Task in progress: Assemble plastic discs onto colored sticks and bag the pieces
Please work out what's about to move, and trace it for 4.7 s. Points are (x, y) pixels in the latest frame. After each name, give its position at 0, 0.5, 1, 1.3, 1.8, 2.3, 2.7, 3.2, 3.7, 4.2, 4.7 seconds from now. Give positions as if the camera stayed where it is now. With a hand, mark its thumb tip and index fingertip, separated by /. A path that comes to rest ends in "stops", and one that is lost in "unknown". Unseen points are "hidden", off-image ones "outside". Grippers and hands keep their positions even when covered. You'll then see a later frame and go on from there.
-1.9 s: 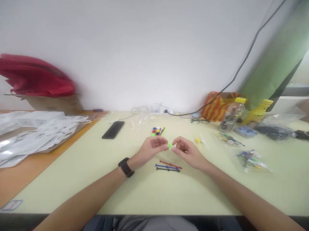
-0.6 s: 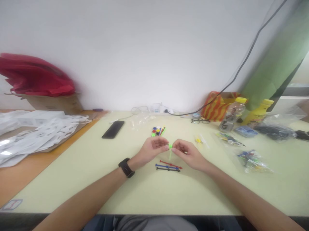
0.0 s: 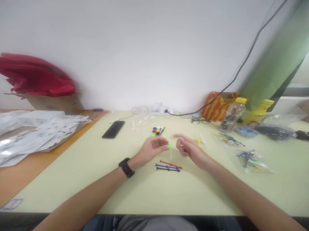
green arrow spinner with disc: (170, 147) (171, 147) (168, 144) (168, 143) (170, 145) (169, 145) (168, 144) (170, 146) (180, 141) (193, 143) (191, 140)
left hand: (170, 149)/(169, 145) (170, 148)/(169, 145) (169, 146)/(168, 142) (169, 145)/(167, 142) (169, 147)/(169, 144) (169, 146)/(168, 143) (169, 145)/(167, 142) (170, 149)/(169, 145) (163, 141)/(163, 141) (161, 144)/(161, 146) (161, 145)/(161, 147)
right hand: (181, 138)/(177, 147) (172, 149)/(173, 147) (178, 139)/(176, 133) (183, 140)/(192, 158) (171, 148)/(173, 148) (178, 141)/(174, 144) (175, 145)/(179, 152) (172, 148)/(174, 151) (180, 144)/(184, 148) (194, 141)/(196, 144) (194, 139)/(197, 142)

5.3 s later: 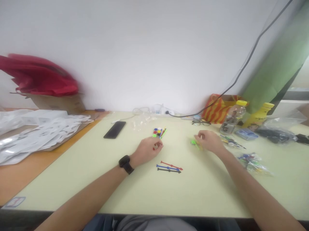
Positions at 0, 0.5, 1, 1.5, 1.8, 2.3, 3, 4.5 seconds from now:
red arrow stick: (172, 165) (172, 165) (172, 165) (172, 164) (172, 164) (176, 156) (181, 169) (172, 163)
red plastic disc: hidden hidden (153, 150) (157, 153) (160, 149) (164, 147) (164, 148) (169, 149)
black plastic disc: hidden hidden hidden (163, 149) (165, 150) (167, 148) hidden (160, 141)
left hand: (162, 146)/(162, 148) (158, 141)/(156, 141) (157, 140)/(149, 146) (166, 155)/(167, 148) (166, 153)/(167, 148) (169, 150)/(168, 149) (168, 150)/(167, 151) (172, 153)/(174, 148)
right hand: (197, 137)/(200, 141) (206, 131)/(208, 136) (174, 166)/(174, 163) (176, 166)/(174, 169) (175, 165)/(174, 166) (181, 158)/(181, 159) (180, 173)/(182, 170) (178, 162)/(178, 165)

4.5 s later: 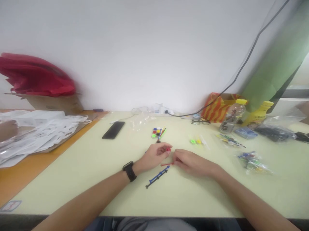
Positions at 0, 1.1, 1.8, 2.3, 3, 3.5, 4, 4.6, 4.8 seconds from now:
red arrow stick: (172, 164) (171, 151) (170, 148) (173, 153) (171, 150) (171, 148) (170, 146) (173, 151) (174, 150)
left hand: (171, 153)/(174, 149) (171, 149)/(174, 151) (171, 149)/(172, 149) (173, 152)/(172, 153) (172, 149)/(170, 149) (169, 145)/(170, 145) (168, 146)/(169, 142) (171, 151)/(171, 148) (171, 150)/(171, 148)
right hand: (178, 163)/(178, 166) (176, 151)/(174, 156) (174, 151)/(172, 153) unknown

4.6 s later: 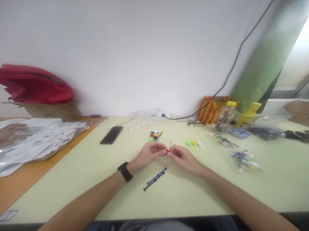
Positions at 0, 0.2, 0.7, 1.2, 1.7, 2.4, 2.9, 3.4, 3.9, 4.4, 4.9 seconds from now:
red arrow stick: (168, 153) (169, 152) (167, 150) (168, 148) (166, 146) (167, 149) stops
red plastic disc: (168, 151) (167, 151) (166, 150) (166, 148) (164, 145) (167, 150) (166, 149) (166, 148) (166, 149) (167, 151) (166, 148)
left hand: (167, 153)/(167, 150) (167, 152)/(167, 150) (166, 151)/(166, 149) (166, 149)/(166, 147) (164, 147)/(164, 145) (166, 151)/(166, 149) stops
right hand: (168, 153)/(172, 159) (170, 151)/(170, 153) (169, 153)/(170, 151) (174, 145)/(174, 135) (174, 145)/(173, 142) (169, 150)/(172, 153) (172, 150)/(173, 140) (172, 150)/(172, 145) (171, 151)/(178, 158) (170, 153)/(170, 155) (170, 156)/(180, 163)

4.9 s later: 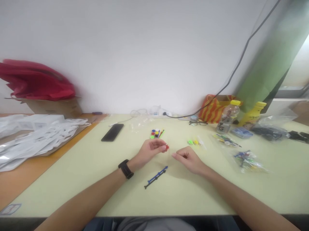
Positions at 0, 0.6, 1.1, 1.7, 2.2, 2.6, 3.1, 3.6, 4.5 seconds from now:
red arrow stick: (168, 148) (169, 149) (170, 151) (170, 150) (174, 148) (185, 143) (183, 142) stops
red plastic disc: (167, 147) (168, 149) (169, 151) (169, 150) (172, 148) (184, 144) stops
black arrow stick: (155, 179) (155, 179) (155, 179) (155, 179) (155, 179) (155, 179) (155, 179) (155, 180) (161, 172)
black plastic disc: hidden hidden hidden hidden (157, 145) (157, 143) (157, 144) (163, 151) (169, 153)
left hand: (167, 148)/(167, 147) (169, 151)/(169, 149) (169, 151)/(169, 150) (168, 149)/(169, 148) (166, 147)/(166, 141) (156, 143)/(155, 142) (158, 148)/(158, 144) (163, 154)/(164, 153) (168, 158)/(171, 152)
right hand: (171, 155)/(182, 161) (170, 152)/(173, 157) (172, 152)/(172, 153) (173, 154)/(170, 151) (175, 150)/(174, 151) (186, 144)/(188, 147) (174, 155)/(173, 153) (162, 179)/(156, 178) (162, 174)/(165, 175)

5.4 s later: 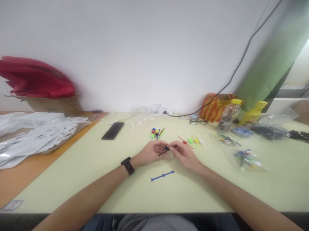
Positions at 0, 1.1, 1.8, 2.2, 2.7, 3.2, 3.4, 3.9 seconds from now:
left hand: (170, 156)/(171, 148) (168, 151)/(168, 150) (167, 149)/(166, 144) stops
right hand: (171, 148)/(168, 149) (171, 149)/(170, 152) (178, 144)/(176, 130) (175, 143)/(182, 154) (171, 148)/(174, 152) (173, 149)/(182, 161) (171, 150)/(180, 158) (172, 149)/(172, 150)

